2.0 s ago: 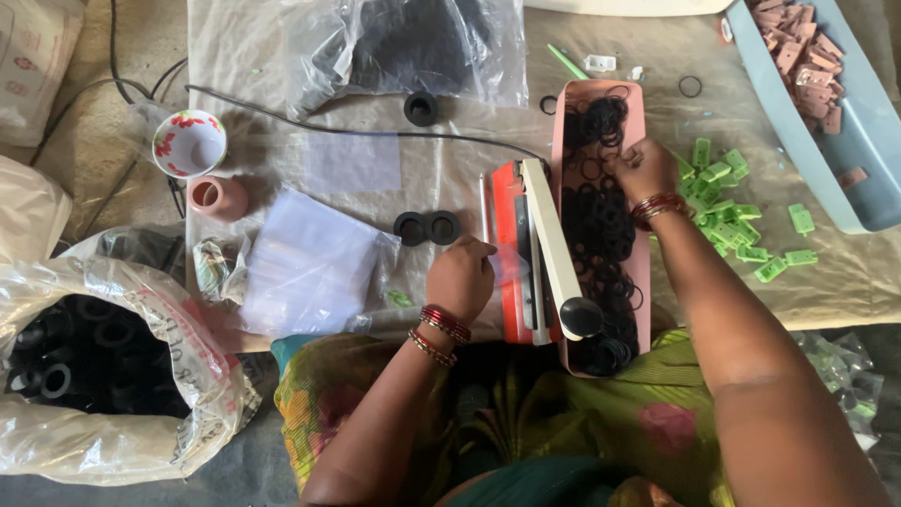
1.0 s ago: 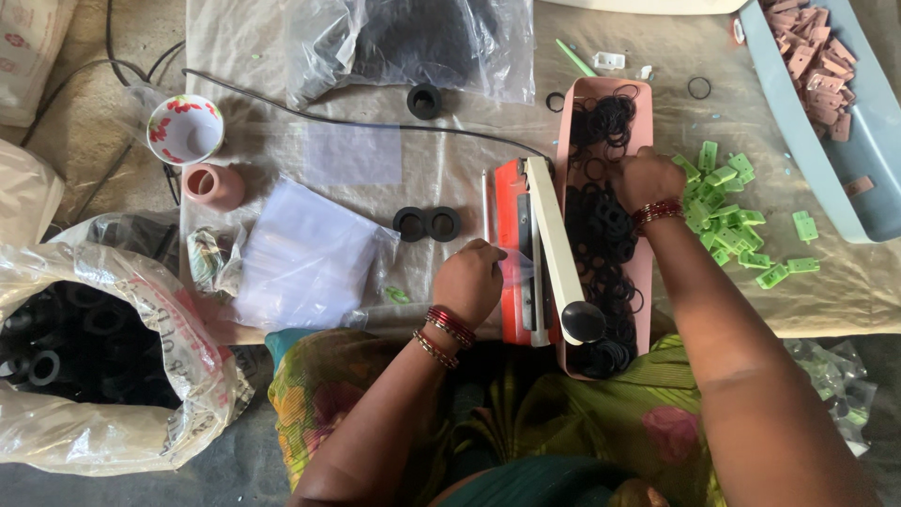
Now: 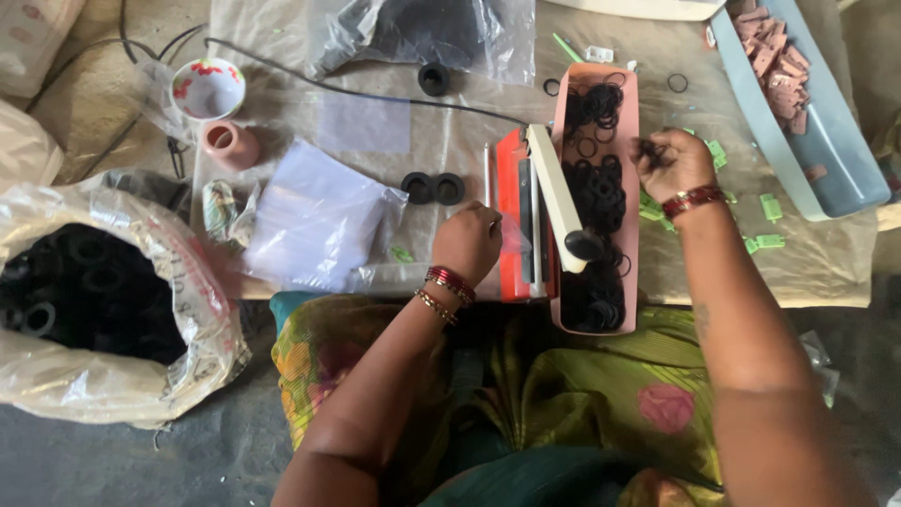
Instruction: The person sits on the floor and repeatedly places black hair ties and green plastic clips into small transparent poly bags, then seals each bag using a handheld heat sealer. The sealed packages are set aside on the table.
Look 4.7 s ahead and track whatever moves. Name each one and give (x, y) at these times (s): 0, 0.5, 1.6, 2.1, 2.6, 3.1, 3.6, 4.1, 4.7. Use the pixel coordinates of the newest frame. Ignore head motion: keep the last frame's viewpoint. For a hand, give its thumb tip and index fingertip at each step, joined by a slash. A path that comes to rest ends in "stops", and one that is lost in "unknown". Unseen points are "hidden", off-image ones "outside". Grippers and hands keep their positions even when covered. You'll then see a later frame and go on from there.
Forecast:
small transparent poly bag: (511, 235) (501, 247) (515, 248) (492, 226) (495, 223) (495, 218) (498, 219) (498, 219) (497, 231)
bunch of black hair ties: (650, 152) (623, 295) (524, 255) (485, 230) (489, 226) (490, 221) (493, 222) (493, 222) (486, 232)
left hand: (495, 226)/(496, 223) (482, 242)/(491, 230) (500, 247)/(513, 229) (484, 224)/(494, 200) (481, 224)/(491, 200) (479, 220)/(488, 198) (482, 221)/(495, 200) (483, 221)/(493, 201) (485, 229)/(495, 211)
right hand: (662, 132)/(655, 138) (647, 272)/(633, 275) (544, 239)/(527, 241) (656, 234)/(646, 234) (659, 212)/(660, 180) (676, 254)/(678, 237) (669, 245)/(685, 229) (674, 241)/(678, 224) (694, 183)/(701, 170)

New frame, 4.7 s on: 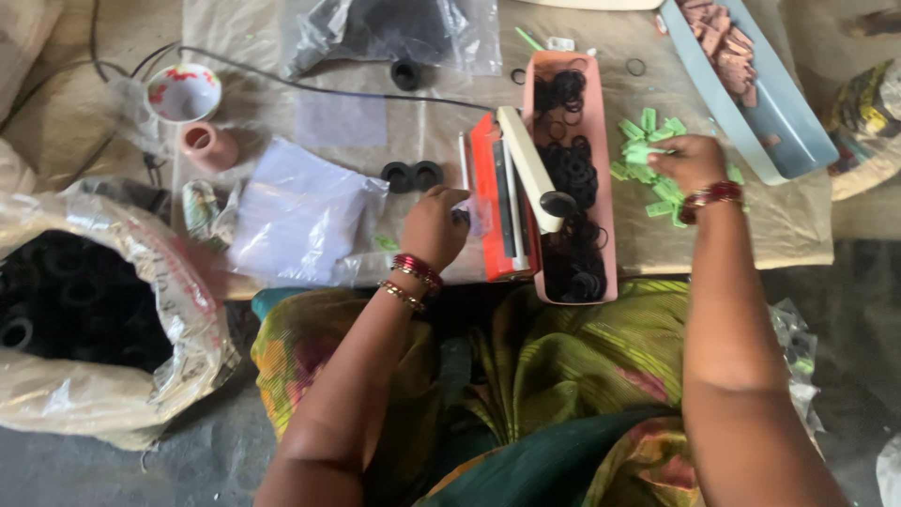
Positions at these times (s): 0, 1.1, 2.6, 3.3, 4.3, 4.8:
small transparent poly bag: (470, 215) (462, 222) (452, 236) (448, 244) (451, 247) (483, 239)
bunch of black hair ties: (460, 217) hidden (417, 246) (417, 247) (416, 249) (450, 239)
green plastic clips: (642, 152) (459, 220) (438, 233) (443, 247) (440, 246) (472, 237)
left hand: (459, 214)/(467, 196) (459, 228)/(467, 207) (428, 236)/(434, 219) (432, 246)/(428, 227) (431, 238)/(430, 230) (460, 233)/(455, 227)
right hand: (647, 161)/(651, 149) (467, 228)/(470, 217) (476, 270)/(474, 240) (473, 260)/(466, 261) (484, 257)/(469, 232) (513, 242)/(503, 219)

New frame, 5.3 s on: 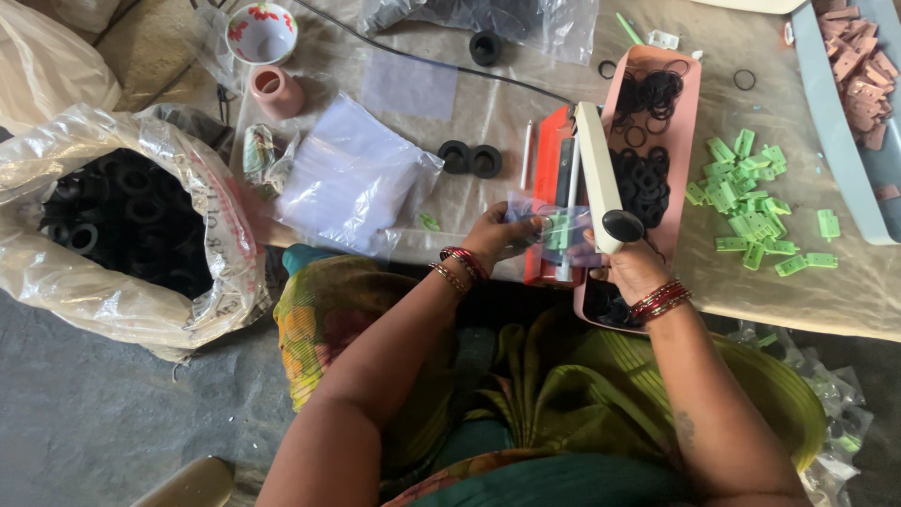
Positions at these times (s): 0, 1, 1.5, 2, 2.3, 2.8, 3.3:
small transparent poly bag: (552, 230) (554, 230) (553, 229) (555, 224) (549, 221) (544, 219) (545, 211)
green plastic clips: (558, 231) (555, 227) (554, 226) (554, 219) (553, 221) (554, 220) (556, 212)
left hand: (533, 220)/(531, 216) (534, 225)/(520, 218) (535, 217)/(515, 213) (534, 216)/(513, 209) (534, 214)/(515, 207) (525, 205)/(512, 207) (516, 198)/(512, 197)
right hand: (587, 235)/(584, 232) (587, 238)/(591, 232) (589, 236)/(597, 227) (717, 150)/(677, 134) (625, 188)/(627, 155) (583, 226)/(602, 194) (583, 222)/(602, 191)

